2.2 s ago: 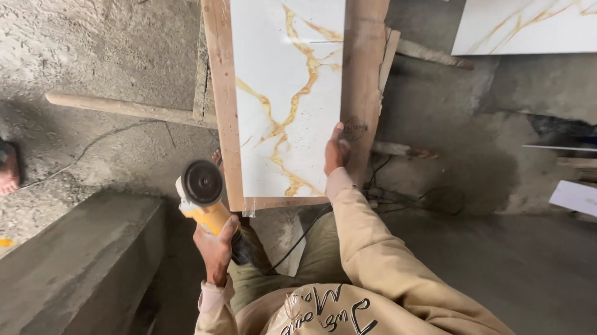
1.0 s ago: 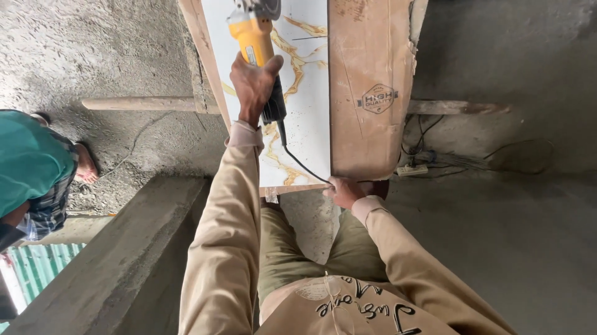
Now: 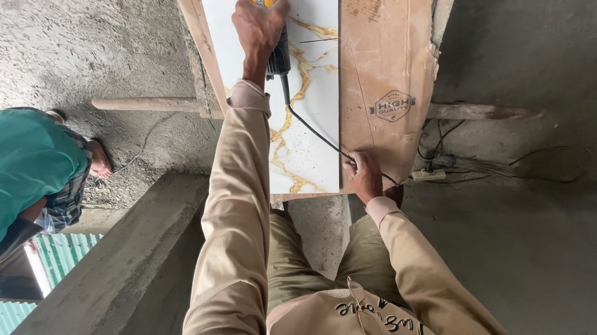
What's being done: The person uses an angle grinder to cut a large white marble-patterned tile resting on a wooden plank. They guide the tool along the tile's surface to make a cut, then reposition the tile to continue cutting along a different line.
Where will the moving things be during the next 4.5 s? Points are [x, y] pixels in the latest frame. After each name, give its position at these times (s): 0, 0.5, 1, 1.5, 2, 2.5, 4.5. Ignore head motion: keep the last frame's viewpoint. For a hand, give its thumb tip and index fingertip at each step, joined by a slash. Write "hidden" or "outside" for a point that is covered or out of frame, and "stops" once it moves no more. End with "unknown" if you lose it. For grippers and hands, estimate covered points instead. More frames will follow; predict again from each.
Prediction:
yellow angle grinder: [274, 26] [272, 23] [271, 22] [271, 21] [273, 21] [273, 20] [275, 39]
right hand: [348, 163]/[349, 157] [371, 178]/[374, 176] [384, 186]/[385, 178] [389, 185]/[386, 176] [389, 183]/[386, 176] [388, 183]/[385, 177] [388, 190]/[382, 178]

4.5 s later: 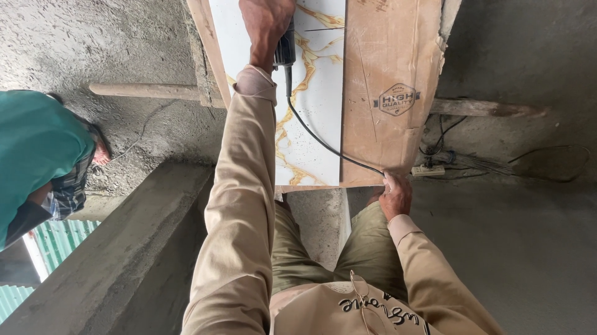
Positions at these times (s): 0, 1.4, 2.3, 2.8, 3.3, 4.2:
yellow angle grinder: [282, 26] [282, 32] [284, 37] [284, 41] [284, 46] [284, 55]
left hand: outside outside/[278, 14] [299, 1]/[280, 21] [298, 5]/[281, 25] [299, 10]/[282, 30] [287, 27]/[282, 39]

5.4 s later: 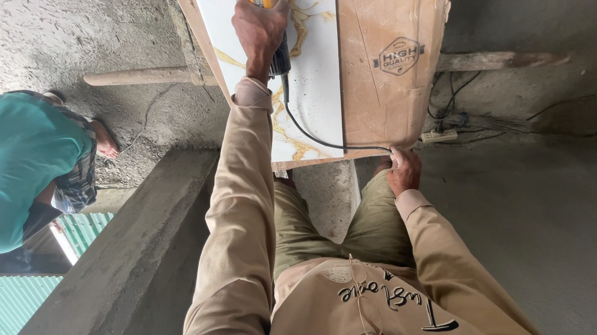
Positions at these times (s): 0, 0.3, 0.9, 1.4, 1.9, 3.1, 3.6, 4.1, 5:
yellow angle grinder: [271, 24] [271, 24] [272, 26] [270, 28] [270, 30] [267, 30] [266, 30] [268, 33] [267, 37]
left hand: outside/[267, 16] [285, 4]/[262, 12] [286, 11]/[267, 17] [286, 18]/[265, 26] [286, 27]/[268, 31] [292, 37]/[269, 34] [288, 39]/[273, 37] [289, 39]/[270, 40] [290, 43]/[269, 45]
right hand: [397, 160]/[391, 148] [397, 161]/[391, 149] [398, 163]/[392, 151] [399, 164]/[393, 151] [399, 163]/[394, 152] [403, 170]/[395, 154] [404, 169]/[400, 160] stops

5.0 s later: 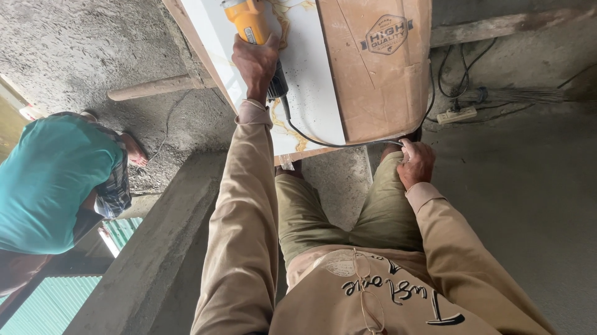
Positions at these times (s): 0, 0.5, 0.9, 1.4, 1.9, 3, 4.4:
yellow angle grinder: [254, 32] [253, 32] [250, 26] outside outside outside outside
left hand: [276, 35]/[257, 40] [273, 36]/[258, 42] [270, 33]/[255, 37] outside/[241, 8] outside outside outside
right hand: [410, 155]/[402, 142] [409, 155]/[402, 142] [412, 152]/[404, 139] [407, 139]/[402, 130] [408, 126]/[402, 115] stops

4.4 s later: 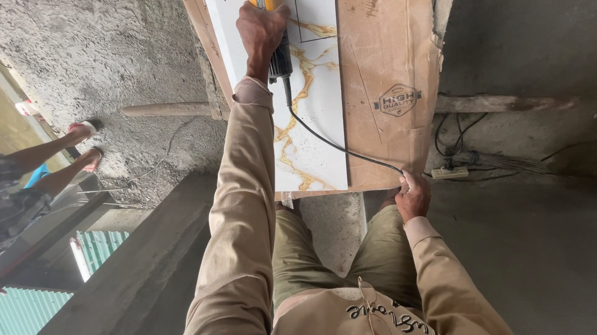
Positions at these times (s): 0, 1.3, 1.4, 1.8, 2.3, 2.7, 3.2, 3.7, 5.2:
yellow angle grinder: [272, 24] [271, 29] [271, 29] [272, 33] [272, 38] [273, 42] [275, 46] [277, 53] [279, 68]
left hand: [282, 13]/[269, 22] [285, 28]/[270, 33] [286, 31]/[271, 35] [287, 35]/[272, 40] [287, 45]/[274, 48] [289, 48]/[277, 52] [293, 50]/[276, 57] [292, 60]/[278, 64] [297, 78]/[278, 80]
right hand: [405, 178]/[402, 171] [406, 181]/[402, 174] [407, 182]/[403, 173] [407, 183]/[402, 175] [407, 184]/[403, 177] [407, 184]/[403, 178] [407, 185]/[405, 178] [408, 186]/[405, 179] [411, 192]/[405, 182]

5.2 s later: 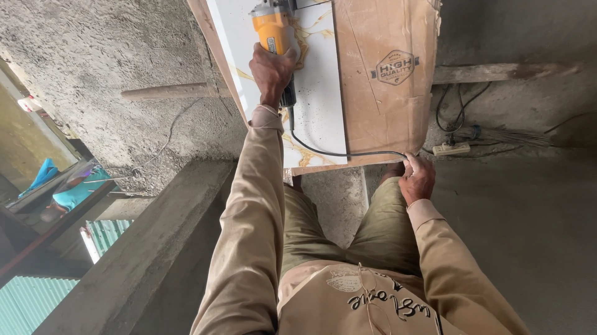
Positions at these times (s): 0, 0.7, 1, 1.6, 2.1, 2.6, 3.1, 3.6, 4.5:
yellow angle grinder: [274, 40] [273, 41] [262, 45] [219, 140] [215, 141] [211, 145] [210, 171] [266, 166] [341, 146]
left hand: [293, 49]/[274, 52] [292, 52]/[274, 53] [286, 56]/[267, 55] [241, 137]/[239, 143] [233, 139]/[231, 145] [233, 144]/[230, 149] [236, 169]/[236, 174] [292, 169]/[286, 172] [358, 156]/[347, 157]
right hand: [411, 163]/[404, 154] [412, 156]/[406, 149] [403, 141]/[400, 132] outside outside [347, 90]/[362, 85] [304, 160]/[312, 145] [298, 227]/[297, 193] [356, 211]/[349, 177]

